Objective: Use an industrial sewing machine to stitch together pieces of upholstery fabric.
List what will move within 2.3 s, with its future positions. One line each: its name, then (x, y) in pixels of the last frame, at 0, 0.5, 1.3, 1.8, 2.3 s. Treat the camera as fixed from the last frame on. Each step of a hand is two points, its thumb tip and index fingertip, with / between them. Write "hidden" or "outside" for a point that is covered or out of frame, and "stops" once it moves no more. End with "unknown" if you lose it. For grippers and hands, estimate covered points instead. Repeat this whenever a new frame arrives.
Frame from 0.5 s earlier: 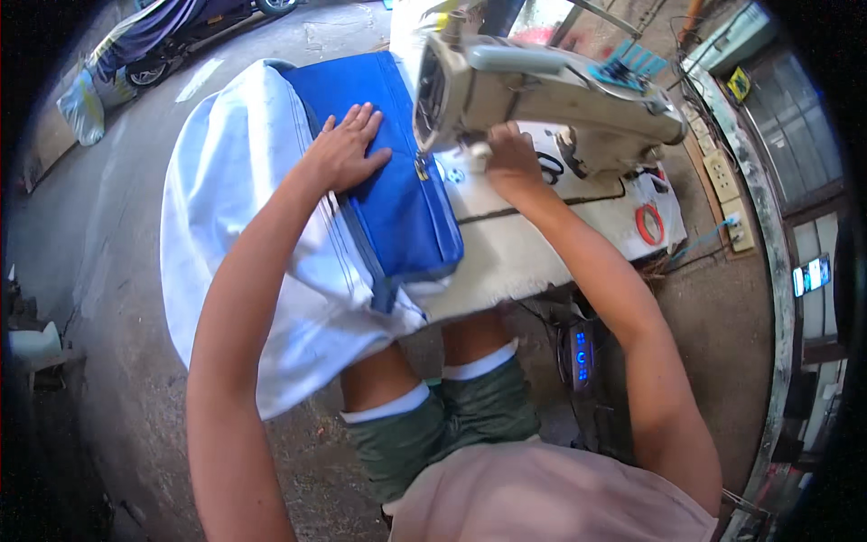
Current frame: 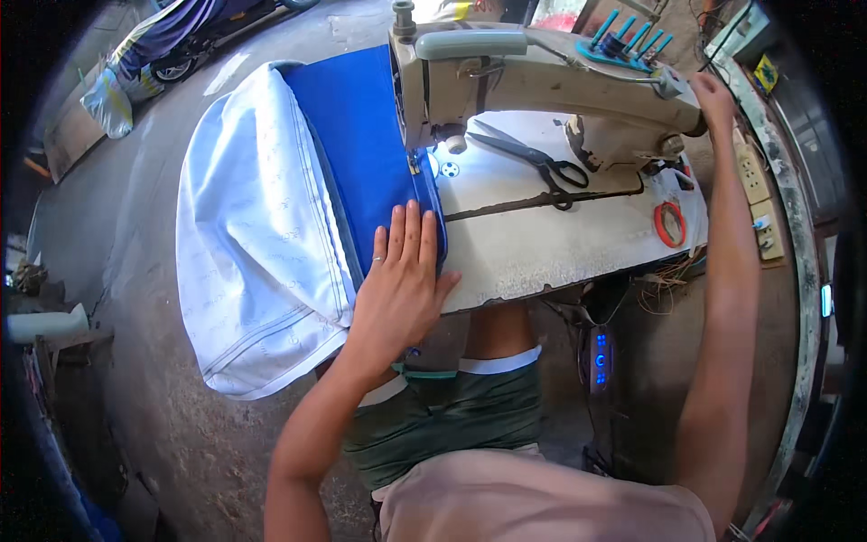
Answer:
blue and white upholstery cover: (312, 210) (311, 202) (319, 229) (330, 225) (333, 213)
left hand: (458, 270)/(426, 217) (436, 269)/(427, 223) (479, 410)/(476, 362) (452, 351)/(467, 339) (366, 268)/(396, 245)
right hand: (703, 79)/(705, 82) (675, 80)/(665, 94) (693, 125)/(699, 122) (496, 133)/(507, 131) (511, 239)/(512, 222)

